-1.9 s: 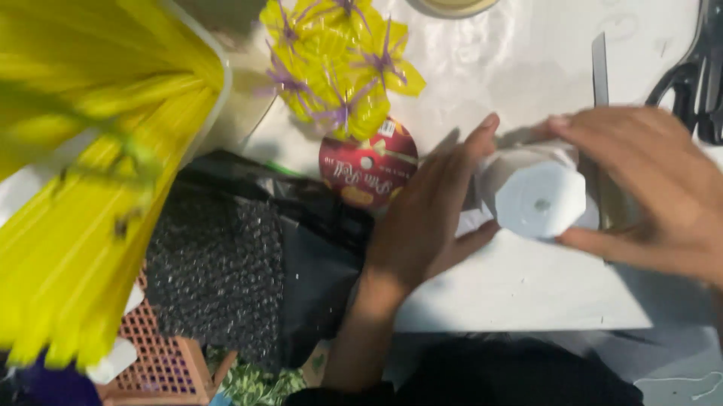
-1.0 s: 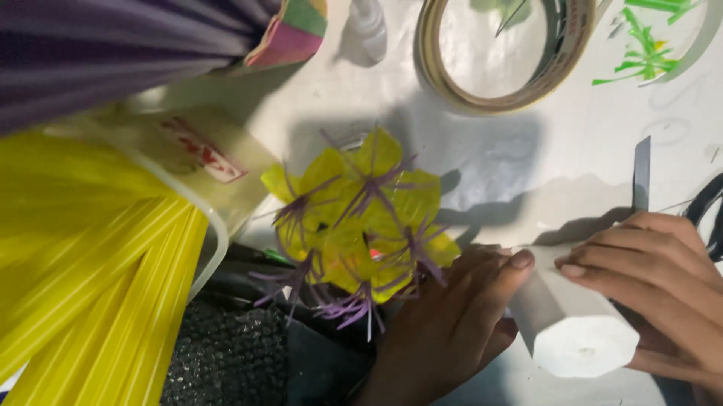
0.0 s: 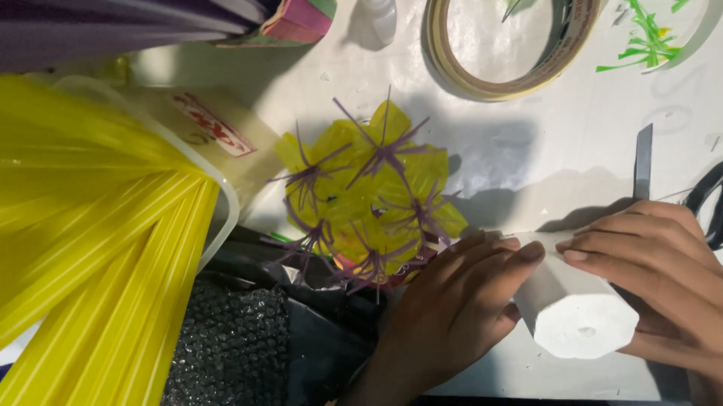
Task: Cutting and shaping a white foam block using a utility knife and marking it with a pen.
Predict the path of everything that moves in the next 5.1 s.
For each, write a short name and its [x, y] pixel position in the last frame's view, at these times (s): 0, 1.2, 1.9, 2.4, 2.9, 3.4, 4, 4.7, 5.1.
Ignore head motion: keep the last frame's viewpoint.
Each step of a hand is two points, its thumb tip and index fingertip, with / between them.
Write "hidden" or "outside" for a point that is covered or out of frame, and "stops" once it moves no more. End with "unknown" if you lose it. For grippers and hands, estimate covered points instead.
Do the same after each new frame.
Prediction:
white octagonal plastic pot: [572, 302] [588, 306] [608, 327] [597, 347] [591, 329] [616, 329] [615, 320] [615, 316] [621, 320]
yellow utility knife: [642, 175] [642, 175] [627, 230] [561, 282] [542, 273] [529, 269] [523, 265] stops
left hand: [507, 292]/[526, 256] [563, 336]/[549, 255] outside/[610, 334] [607, 364]/[637, 333] [609, 341]/[644, 331] [624, 340]/[652, 334] [626, 343]/[643, 327] [620, 349]/[632, 315] [622, 332]/[647, 329]
right hand: [588, 334]/[569, 252] [654, 315]/outside [674, 304]/[686, 276] [565, 384]/[612, 337] [546, 375]/[583, 320] [545, 369]/[575, 309] [534, 366]/[564, 307] [538, 352]/[566, 300] [549, 370]/[572, 306]

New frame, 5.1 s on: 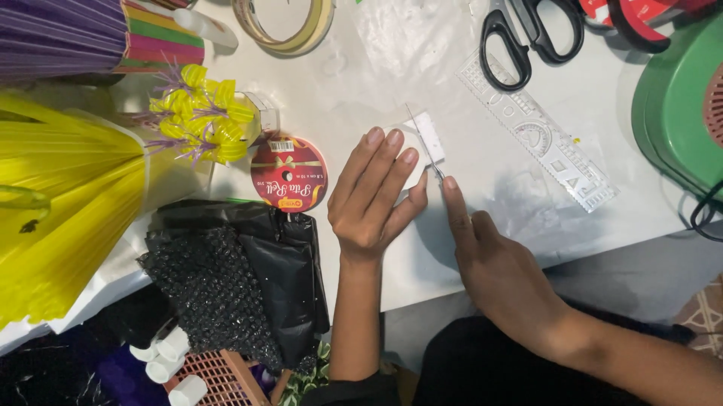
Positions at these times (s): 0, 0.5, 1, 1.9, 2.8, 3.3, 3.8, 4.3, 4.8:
white octagonal plastic pot: [401, 158] [401, 158] [400, 150] [405, 161] [400, 153] [401, 158] [405, 158] [401, 161] [372, 165]
yellow utility knife: [439, 177] [443, 183] [441, 174] [443, 180] [438, 173] [440, 179] [452, 200] [503, 171] [459, 167]
small white foam offcut: hidden hidden hidden hidden hidden hidden [443, 154] [473, 122] [466, 122]
left hand: [419, 170]/[411, 155] [416, 170]/[411, 153] [417, 176]/[411, 152] [419, 164]/[412, 153] [419, 170]/[412, 151] [416, 167]/[408, 149] [418, 162]/[410, 149] [426, 165]/[411, 156] [396, 175]/[362, 156]
right hand: [476, 257]/[450, 188] [472, 259]/[456, 197] [460, 252]/[452, 184] [487, 251]/[456, 192] [466, 246]/[446, 186] [480, 248]/[453, 193] [482, 270]/[466, 215] [530, 240]/[519, 182] [481, 219]/[461, 168]

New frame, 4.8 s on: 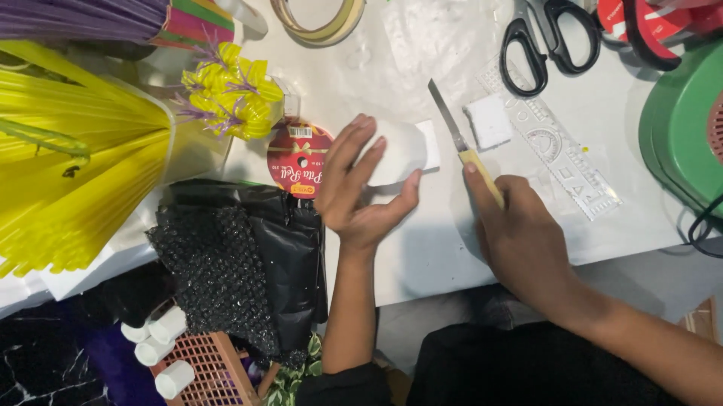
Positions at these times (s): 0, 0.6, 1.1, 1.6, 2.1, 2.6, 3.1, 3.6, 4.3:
white octagonal plastic pot: [392, 152] [359, 154] [376, 130] [374, 133] stops
white foam block: [426, 144] [413, 154] [444, 159] [452, 177] [435, 194] [379, 186] [415, 191] [426, 205] [431, 186]
yellow utility knife: [472, 165] [473, 186] stops
left hand: [412, 166]/[383, 143] [380, 155]/[339, 148] [390, 133]/[377, 116] [429, 198]/[395, 144] [435, 215]/[418, 172] [394, 206]/[348, 164] [396, 225]/[388, 150] [433, 244]/[403, 168] [444, 223]/[412, 155]
right hand: [487, 220]/[472, 168] [434, 176]/[421, 118] [462, 185]/[468, 118] [460, 207]/[457, 118] [462, 200]/[472, 173] [522, 103]/[530, 106] [496, 166]/[481, 120] [445, 245]/[447, 156] [436, 183]/[428, 75]

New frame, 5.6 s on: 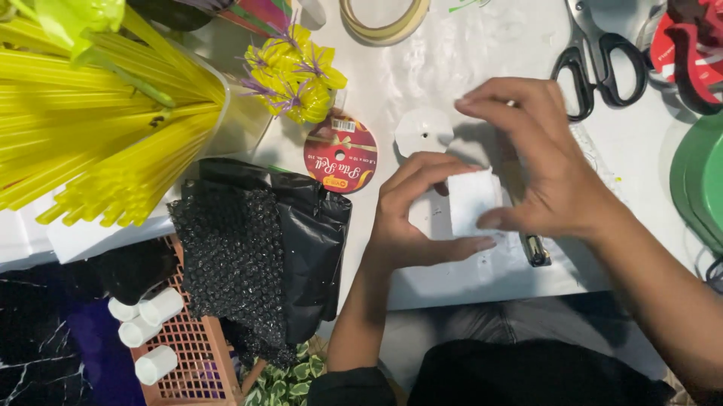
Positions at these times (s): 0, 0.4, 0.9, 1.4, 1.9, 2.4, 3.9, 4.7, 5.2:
white octagonal plastic pot: [424, 133] [424, 133] [424, 133] [424, 133] [426, 128] [464, 152] [423, 187] [428, 190] [428, 190]
white foam block: [474, 204] [473, 211] [404, 167] [531, 134] [576, 105] [587, 89] [465, 168] stops
left hand: [493, 241]/[477, 170] [485, 238]/[475, 174] [409, 198]/[340, 129] [490, 198]/[409, 128] [438, 140]/[406, 97] [466, 177]/[453, 133] [462, 197]/[441, 138] stops
right hand: [487, 231]/[463, 106] [501, 127]/[516, 69] [525, 102]/[546, 60] [520, 169]/[559, 87] [570, 141]/[645, 36] [577, 120]/[653, 29] [466, 196]/[454, 147] [484, 196]/[466, 139] [486, 192]/[468, 138]

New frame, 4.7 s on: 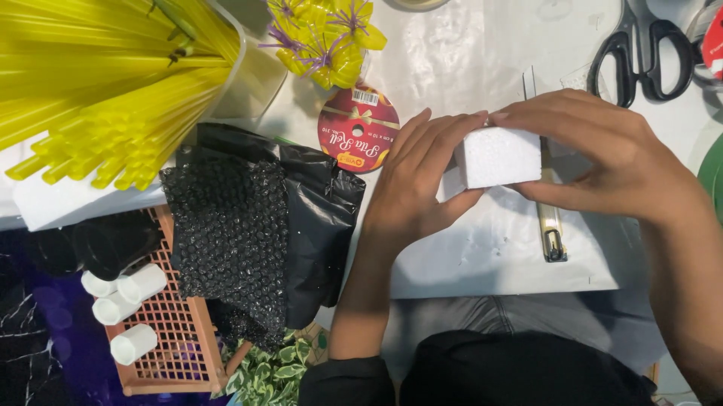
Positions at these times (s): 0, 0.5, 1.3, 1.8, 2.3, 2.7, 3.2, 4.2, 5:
white octagonal plastic pot: [453, 175] [454, 175] [454, 169] [455, 168] [456, 170] [470, 176] [502, 142] [481, 133] [488, 122]
white foam block: [499, 157] [500, 156] [500, 154] [500, 155] [499, 158] [513, 177] [535, 195] [649, 139] [551, 185]
left hand: [483, 180]/[480, 120] [484, 182]/[479, 119] [472, 179]/[477, 124] [478, 181]/[477, 120] [495, 188]/[477, 117] [501, 197]/[479, 132] [509, 209]/[480, 196] [491, 159]/[448, 104] [522, 215]/[517, 156]
right hand: [512, 186]/[504, 122] [514, 182]/[504, 122] [515, 183]/[503, 121] [514, 182]/[503, 121] [515, 182]/[503, 124] [515, 204]/[519, 150] [531, 192]/[557, 185] [603, 174]/[682, 93] [528, 209]/[555, 150]

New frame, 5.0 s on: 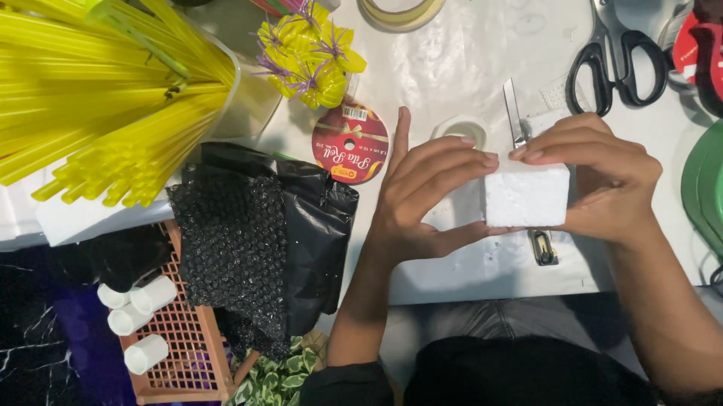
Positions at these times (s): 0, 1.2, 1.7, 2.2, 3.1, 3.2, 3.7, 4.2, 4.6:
white octagonal plastic pot: [461, 136] [602, 131] [477, 178] [460, 183] [471, 180] [473, 179] [478, 172] stops
white foam block: [525, 193] [470, 159] [451, 176] [444, 178] [446, 181] [445, 180] [443, 177] stops
left hand: [496, 222]/[489, 167] [468, 184]/[447, 140] [458, 197]/[445, 153] [452, 193]/[442, 153] [451, 196]/[443, 155] [451, 197]/[446, 156] [451, 199]/[444, 156] [459, 195]/[447, 154] [459, 196]/[447, 155]
right hand: [509, 216]/[531, 159] [589, 172]/[621, 71] [492, 207]/[467, 150] [484, 215]/[453, 159] [489, 209]/[455, 159] [498, 202]/[458, 152] [494, 203]/[484, 136] [491, 200]/[485, 135] [486, 202]/[474, 129]

